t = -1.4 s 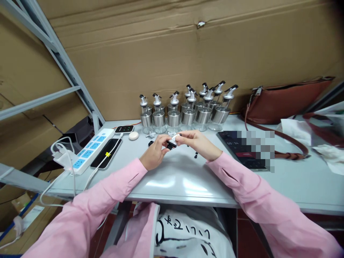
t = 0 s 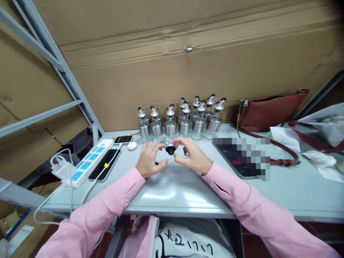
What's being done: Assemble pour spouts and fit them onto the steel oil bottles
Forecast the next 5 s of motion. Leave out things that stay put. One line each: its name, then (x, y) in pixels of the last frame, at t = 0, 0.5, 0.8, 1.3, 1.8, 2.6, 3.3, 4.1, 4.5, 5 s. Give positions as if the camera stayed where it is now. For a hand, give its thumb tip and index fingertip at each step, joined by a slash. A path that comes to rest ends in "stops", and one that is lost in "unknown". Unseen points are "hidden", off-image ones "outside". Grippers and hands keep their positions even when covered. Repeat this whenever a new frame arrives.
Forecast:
silver pour spout: (171, 147) (167, 153) (168, 154) (167, 155) (168, 156) (168, 149) (166, 149) (168, 152) (167, 155) (166, 156)
black round spout stopper: (170, 150) (167, 157) (168, 157) (168, 158) (169, 160) (168, 154) (166, 154) (165, 157) (163, 159) (162, 161)
black spout lever cap: hidden hidden hidden hidden hidden hidden (184, 151) (176, 150) (173, 151) (174, 155)
left hand: (168, 159)/(166, 149) (165, 162)/(165, 159) (165, 163)/(164, 160) (165, 162)/(163, 161) (165, 164)/(163, 163) (168, 159)/(169, 149) (169, 159)/(170, 150) (166, 161)/(172, 155) (163, 163)/(171, 146) (163, 163)/(172, 148)
right hand: (174, 155)/(171, 147) (172, 160)/(165, 152) (173, 160)/(166, 153) (173, 162)/(168, 158) (174, 163)/(171, 160) (171, 158)/(173, 154) (182, 140)/(178, 140) (178, 146)/(178, 148) (171, 147)/(172, 147) (170, 151)/(172, 151)

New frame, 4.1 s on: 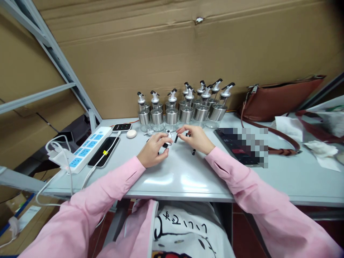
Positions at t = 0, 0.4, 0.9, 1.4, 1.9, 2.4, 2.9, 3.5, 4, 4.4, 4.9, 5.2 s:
silver pour spout: (168, 140) (167, 142) (167, 144) (167, 144) (167, 143) (168, 143) (168, 143) (165, 144) (165, 147) stops
black round spout stopper: (165, 145) (163, 147) (163, 149) (162, 148) (163, 147) (164, 148) (164, 147) (161, 148) (162, 151) stops
black spout lever cap: (176, 138) (174, 139) (174, 143) (174, 143) (173, 141) (173, 141) (173, 141) (170, 140) (169, 141) (170, 142) stops
left hand: (166, 148)/(173, 142) (163, 150)/(172, 133) (163, 151)/(173, 136) (162, 151)/(171, 133) (163, 150)/(173, 132) (164, 150)/(173, 131) (163, 150)/(172, 131) (163, 151)/(170, 134) (164, 154)/(169, 135) (164, 154)/(171, 137) stops
right hand: (178, 134)/(179, 136) (172, 134)/(173, 134) (171, 138)/(173, 138) (170, 139)/(172, 139) (172, 138)/(169, 137) (172, 138)/(169, 136) (172, 138)/(170, 136) (172, 141)/(169, 136) (170, 146)/(164, 143) (171, 147)/(165, 146) (175, 151)/(168, 149) (175, 149)/(167, 145)

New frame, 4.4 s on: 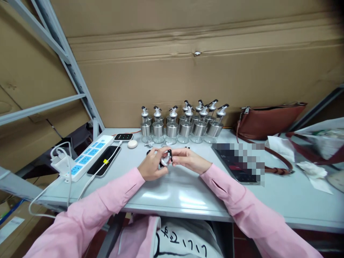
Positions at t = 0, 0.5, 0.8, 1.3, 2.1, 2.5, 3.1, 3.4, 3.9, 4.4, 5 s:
left hand: (164, 166)/(171, 149) (165, 168)/(174, 151) (164, 168)/(172, 150) (164, 167)/(172, 149) (165, 167)/(173, 151) (166, 167)/(174, 152) (165, 168)/(174, 151) (166, 168)/(174, 153) (169, 169)/(173, 150) (173, 168)/(173, 149) (175, 175)/(176, 151)
right hand: (171, 160)/(166, 158) (175, 164)/(168, 161) (175, 162)/(167, 158) (173, 162)/(166, 158) (175, 164)/(167, 160) (173, 165)/(167, 160) (171, 165)/(167, 160) (175, 167)/(168, 161) (173, 163)/(167, 157) (175, 163)/(169, 159) (176, 167)/(167, 159)

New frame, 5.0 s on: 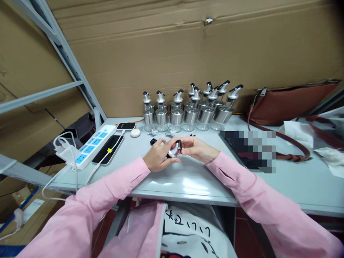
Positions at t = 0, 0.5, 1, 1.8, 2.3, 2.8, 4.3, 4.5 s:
left hand: (181, 163)/(181, 139) (180, 163)/(181, 138) (180, 160)/(181, 138) (180, 162)/(182, 140) (180, 162)/(182, 139) (182, 168)/(185, 142) (176, 145)/(174, 144) (175, 145)/(174, 145)
right hand: (181, 155)/(172, 147) (179, 155)/(170, 145) (182, 151)/(173, 147) (185, 153)/(175, 149) (184, 151)/(173, 149) (183, 157)/(176, 151) (174, 149)/(174, 151) (174, 153)/(173, 149)

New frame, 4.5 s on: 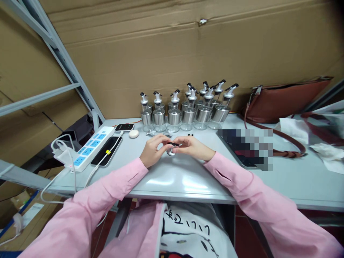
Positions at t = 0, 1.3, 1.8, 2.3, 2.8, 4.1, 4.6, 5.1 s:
silver pour spout: (171, 151) (172, 145) (173, 138) (178, 141) (178, 142) (181, 146) (182, 145) (188, 138)
black spout lever cap: (174, 144) (171, 143) (170, 136) (173, 139) (174, 141) (177, 145) (178, 145) (183, 137)
left hand: (173, 145)/(172, 145) (173, 143)/(174, 144) (169, 140)/(169, 140) (173, 143)/(172, 143) (174, 144)/(171, 144) (169, 145)/(175, 141) (127, 95)/(141, 103) unknown
right hand: (171, 152)/(171, 149) (173, 143)/(173, 146) (175, 139)/(171, 135) (171, 148)/(174, 125) (171, 147)/(173, 126) (174, 149)/(176, 140) (176, 148)/(180, 142) (178, 141)/(188, 135)

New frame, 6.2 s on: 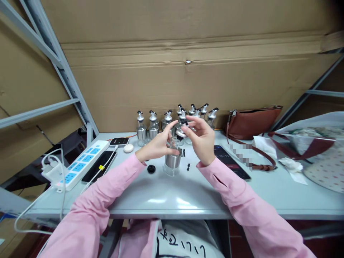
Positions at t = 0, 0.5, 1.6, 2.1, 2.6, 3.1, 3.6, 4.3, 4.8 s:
silver pour spout: (181, 131) (174, 136) (131, 102) (138, 116) (141, 117) stops
black spout lever cap: (182, 122) (176, 128) (131, 95) (136, 112) (140, 112) stops
steel and glass oil bottle: (173, 158) (172, 158) (137, 127) (141, 134) stops
silver pour spout: (146, 148) (146, 148) (146, 148) (146, 148) (146, 148) (159, 153) (174, 160) (172, 165) (172, 164)
left hand: (179, 154)/(178, 121) (180, 154)/(180, 133) (139, 117)/(135, 103) (143, 125)/(139, 117) (145, 132)/(139, 128) (153, 146)/(150, 144) (172, 169)/(172, 163) (173, 172)/(171, 168) (173, 173)/(170, 167)
right hand: (182, 128)/(183, 121) (175, 131)/(171, 124) (199, 128)/(196, 124) (196, 144)/(196, 146) (194, 147)/(194, 150) (192, 149)/(192, 151) (182, 145)/(182, 150) (189, 171)/(184, 166) (185, 167)/(184, 163)

